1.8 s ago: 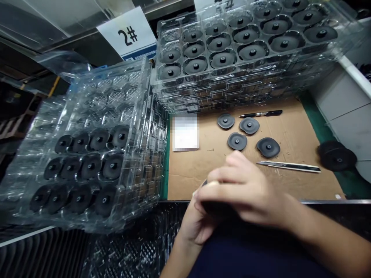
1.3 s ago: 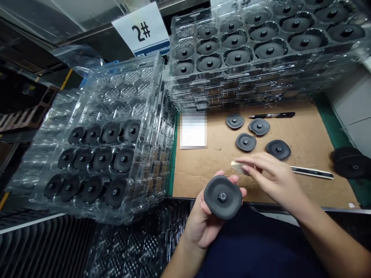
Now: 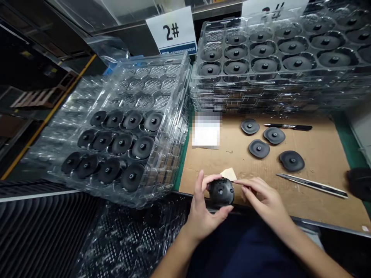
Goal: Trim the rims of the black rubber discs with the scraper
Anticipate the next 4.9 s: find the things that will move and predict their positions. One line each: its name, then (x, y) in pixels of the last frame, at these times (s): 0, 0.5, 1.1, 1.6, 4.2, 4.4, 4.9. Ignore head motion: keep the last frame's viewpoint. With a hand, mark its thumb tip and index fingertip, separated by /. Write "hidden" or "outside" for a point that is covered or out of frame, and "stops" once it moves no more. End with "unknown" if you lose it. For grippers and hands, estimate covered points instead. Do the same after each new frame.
black rubber disc: (221, 192) (240, 207) (261, 209) (270, 207) (158, 99) stops
black rubber disc: hidden hidden hidden hidden hidden outside (213, 183)
left hand: (228, 206)/(202, 171) (255, 230)/(221, 168) (275, 239)/(251, 177) (287, 238)/(265, 180) (236, 175)/(229, 162) (298, 221)/(271, 164) (203, 186)/(211, 170)
right hand: (245, 189)/(237, 184) (255, 213)/(256, 203) (278, 210)/(281, 208) (289, 217)/(285, 211) unknown

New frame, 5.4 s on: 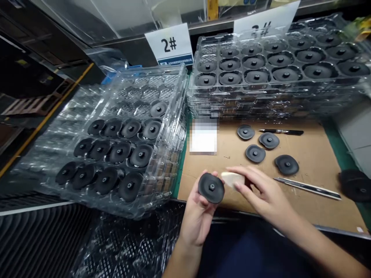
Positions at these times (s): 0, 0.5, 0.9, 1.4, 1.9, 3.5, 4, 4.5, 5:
cream wedge-shaped scraper: (233, 180) (235, 211) (262, 214) (256, 205) (257, 169) (259, 197) (247, 201) (235, 210) (250, 187)
black rubber disc: (212, 188) (233, 196) (251, 200) (248, 202) (246, 204) (248, 210) (242, 203) (237, 197) (233, 192)
left hand: (207, 196)/(208, 175) (236, 209)/(228, 172) (256, 221)/(244, 177) unknown
right hand: (234, 189)/(224, 177) (247, 211)/(231, 197) (275, 218)/(258, 204) (278, 208)/(258, 200) (262, 177)/(250, 170) (260, 194)/(253, 190) (275, 216)/(252, 208) (253, 208)/(232, 200) (250, 186)/(242, 183)

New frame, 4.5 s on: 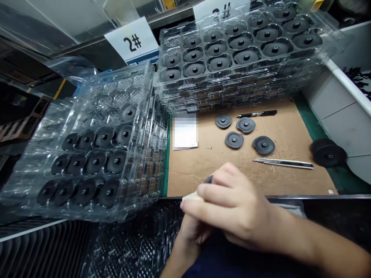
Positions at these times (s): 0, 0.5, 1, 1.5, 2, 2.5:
cream wedge-shaped scraper: (192, 198) (229, 173) (188, 173) (201, 171) (209, 170) (215, 170)
black rubber disc: (209, 185) (204, 182) (198, 181) (208, 183) (211, 175) (213, 180)
left hand: (207, 189)/(215, 173) (190, 189)/(202, 168) (202, 188)/(200, 164) (187, 185)/(206, 165) (222, 189)/(185, 156) (200, 177)/(208, 184)
right hand: (207, 194)/(192, 190) (226, 172)/(221, 171) (203, 190)/(186, 182) (217, 172)/(212, 172) (241, 180)/(233, 172) (226, 172)/(220, 182)

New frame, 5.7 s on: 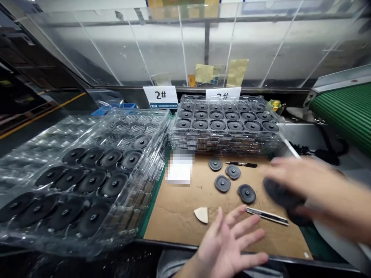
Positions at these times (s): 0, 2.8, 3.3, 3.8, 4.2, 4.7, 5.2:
cream wedge-shaped scraper: (202, 215) (202, 215) (202, 215) (202, 215) (200, 213) (198, 211) (196, 208)
black rubber disc: hidden outside (236, 247) (222, 224) (204, 231) (187, 210) (201, 218)

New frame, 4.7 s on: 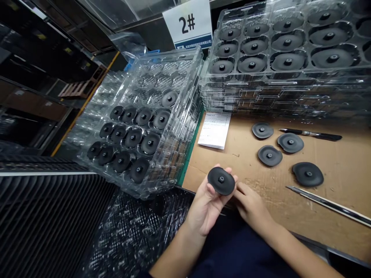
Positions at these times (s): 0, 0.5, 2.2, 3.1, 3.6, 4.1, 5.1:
cream wedge-shaped scraper: (235, 183) (235, 183) (257, 174) (255, 189) (275, 201) (283, 186) (241, 205)
black rubber disc: (221, 180) (239, 193) (261, 201) (255, 192) (257, 200) (260, 210) (249, 194)
left hand: (212, 183)/(220, 169) (236, 194)/(236, 171) (260, 209)/(258, 179) (265, 203)/(249, 170) unknown
right hand: (236, 198)/(223, 192) (262, 199)/(251, 181) (283, 187)/(265, 176) (266, 201)/(249, 188) (307, 216)/(280, 206) (291, 190)/(277, 181) (269, 208)/(245, 198)

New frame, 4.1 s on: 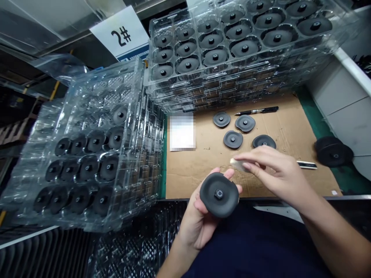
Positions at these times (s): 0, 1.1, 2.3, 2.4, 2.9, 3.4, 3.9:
cream wedge-shaped scraper: (239, 165) (195, 198) hidden hidden (221, 173) stops
black rubber disc: (219, 195) (210, 184) (224, 195) (227, 196) (232, 212) (232, 194) (230, 192)
left hand: (198, 200)/(217, 169) (200, 192)/(210, 168) (239, 214)/(199, 178) (243, 220)/(201, 175) (250, 243)/(211, 164) (249, 220)/(208, 162) (242, 208)/(213, 184)
right hand: (244, 167)/(233, 162) (215, 192)/(198, 191) (245, 182)/(239, 175) (247, 190)/(240, 183) (245, 220)/(232, 202) (254, 199)/(253, 197) (252, 203)/(250, 208)

